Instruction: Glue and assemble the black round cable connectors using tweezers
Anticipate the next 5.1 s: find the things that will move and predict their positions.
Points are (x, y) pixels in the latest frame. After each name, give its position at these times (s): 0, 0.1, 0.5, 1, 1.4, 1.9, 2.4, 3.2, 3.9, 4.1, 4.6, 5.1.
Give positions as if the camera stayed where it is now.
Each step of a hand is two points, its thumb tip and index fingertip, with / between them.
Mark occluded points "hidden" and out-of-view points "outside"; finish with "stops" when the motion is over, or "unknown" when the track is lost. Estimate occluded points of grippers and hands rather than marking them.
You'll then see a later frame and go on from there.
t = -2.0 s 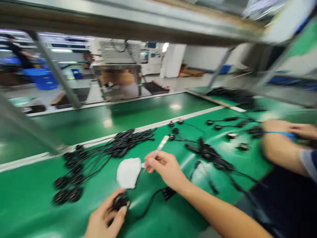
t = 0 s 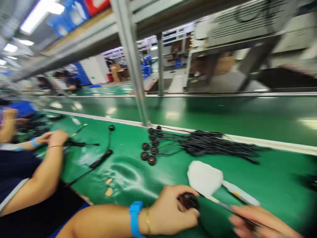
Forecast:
black round connector with cable: (188, 202) (189, 202) (190, 204) (191, 205) (189, 201) (190, 202) (191, 205) (192, 206) (185, 198) (186, 194) (189, 195) (189, 198)
metal tweezers: hidden outside outside (229, 235) (249, 223) (219, 223) (233, 225) (269, 221) (302, 196) stops
left hand: (200, 220)/(202, 200) (197, 216)/(201, 199) (200, 220)/(204, 202) (201, 221)/(205, 207) (199, 220)/(204, 206) (202, 221)/(209, 217) (199, 220)/(205, 208) (199, 222)/(205, 205) (200, 207)/(194, 191) (203, 200)/(197, 187) (202, 207)/(199, 190) (193, 202)/(204, 199)

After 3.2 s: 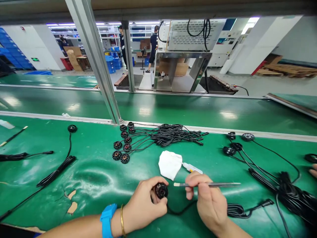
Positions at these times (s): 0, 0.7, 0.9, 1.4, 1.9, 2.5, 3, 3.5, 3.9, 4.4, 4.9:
black round connector with cable: (161, 190) (153, 189) (153, 185) (155, 183) (154, 185) (150, 175) (193, 154) (232, 135) (246, 141) stops
black round connector with cable: (125, 158) (125, 158) (125, 158) (125, 158) (125, 158) (125, 158) (125, 158) (125, 158) (125, 158) (125, 158) (125, 168)
metal tweezers: (207, 184) (221, 162) stops
left hand: (166, 203)/(170, 187) (166, 191)/(162, 178) (169, 184)/(164, 174) (168, 191)/(165, 176) (161, 188)/(169, 182) (160, 184)/(162, 172) (159, 180)/(158, 166) (115, 135)/(114, 131) (115, 145)/(119, 147) (115, 158)/(119, 150) (124, 173)/(124, 164)
right hand: (201, 187)/(188, 189) (183, 187)/(180, 179) (171, 196)/(166, 193) (174, 193)/(171, 192) (170, 194)/(170, 198) (166, 195)/(167, 190) unknown

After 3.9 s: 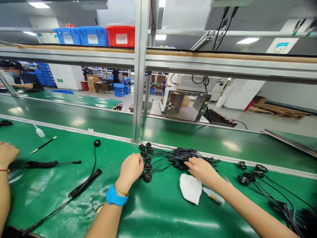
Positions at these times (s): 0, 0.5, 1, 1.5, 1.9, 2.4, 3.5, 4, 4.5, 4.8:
black round connector with cable: (141, 172) (141, 172) (140, 166) (140, 161) (168, 175) (179, 201) (195, 204) (193, 205) (192, 205) (191, 204)
black round connector with cable: (147, 177) (147, 177) (150, 186) (146, 188) stops
left hand: (139, 162)/(142, 164) (138, 174)/(141, 168) (151, 191)/(149, 181) (148, 173)/(144, 168) (166, 177)/(165, 172) (178, 209)/(185, 197) (196, 203)/(198, 201) (192, 202)/(192, 200) (190, 200)/(190, 200) (196, 203)/(192, 199)
right hand: (190, 167)/(186, 166) (189, 162)/(188, 162) (185, 157)/(184, 157) (181, 153)/(179, 152) (262, 193)/(240, 181) outside/(250, 234) (208, 215)/(201, 209) (208, 214)/(203, 217) (204, 217)/(198, 213) (205, 217)/(196, 210)

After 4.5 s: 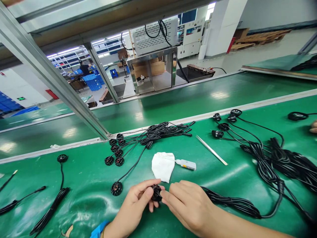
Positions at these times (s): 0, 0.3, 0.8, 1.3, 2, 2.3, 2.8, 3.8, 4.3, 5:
left hand: (154, 188)/(161, 182) (158, 190)/(161, 181) (161, 196)/(162, 185) (156, 197)/(161, 183) (159, 195)/(162, 182) (156, 199)/(159, 181) (155, 203)/(162, 190) (158, 201)/(159, 180) (159, 204)/(161, 182) (158, 198)/(160, 183)
right hand: (167, 201)/(163, 198) (168, 200)/(161, 196) (163, 202)/(158, 195) (164, 199)/(161, 200) (164, 200)/(166, 206) (164, 198)/(166, 205) (162, 202)/(164, 210) (165, 196)/(166, 205) (165, 196)/(166, 202) (167, 190)/(164, 194)

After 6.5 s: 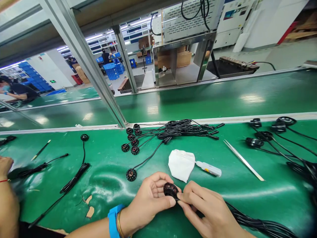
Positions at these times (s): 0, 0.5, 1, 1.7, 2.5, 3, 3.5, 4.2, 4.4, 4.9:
black round connector with cable: (171, 191) (171, 188) (167, 187) (168, 189) (169, 190) (166, 187) (167, 188) (168, 188) (171, 194) (173, 200)
small glue bottle: (210, 169) (210, 169) (208, 159) (217, 160) (211, 167) (226, 165) (225, 189) (237, 192) (221, 162) (210, 168)
left hand: (179, 203)/(173, 185) (178, 199)/(174, 177) (177, 197)/(174, 182) (176, 198)/(173, 185) (178, 200)/(174, 186) (176, 196)/(169, 184) (174, 194)/(169, 184) (175, 194)/(170, 185) (179, 202)/(174, 191) (182, 211)/(177, 195)
right hand: (184, 199)/(182, 204) (206, 169)/(205, 164) (207, 160)/(204, 160) (209, 160)/(210, 154) (204, 169)/(204, 160) (219, 165)/(214, 161) (213, 187)/(211, 183) (220, 185)/(220, 179) (210, 162)/(212, 157) (202, 165)/(203, 161)

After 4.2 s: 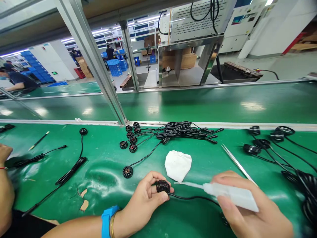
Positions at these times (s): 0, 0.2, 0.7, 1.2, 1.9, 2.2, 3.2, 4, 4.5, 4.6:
black round connector with cable: (163, 187) (166, 193) (167, 199) (165, 190) (166, 191) (164, 192) (159, 180) (161, 185) stops
metal tweezers: (239, 165) (239, 165) (239, 165) (239, 165) (239, 165) (239, 165) (235, 157) (194, 217) (164, 222) (171, 219)
small glue bottle: (231, 196) (217, 166) (206, 171) stops
left hand: (170, 193)/(166, 185) (174, 201)/(169, 190) (175, 210)/(172, 194) (173, 198)/(169, 187) (173, 199)/(172, 189) (167, 203)/(172, 191) (167, 185)/(164, 174) (169, 192)/(170, 183) (169, 192)/(169, 186) (169, 193)/(169, 189)
right hand: (215, 187)/(215, 182) (207, 165)/(208, 160) (199, 167)/(200, 163) (178, 198)/(173, 199) (180, 197)/(178, 204) (180, 199)/(179, 207) (230, 157)/(231, 154) (179, 197)/(174, 195) (173, 202)/(167, 198) (174, 197)/(167, 196)

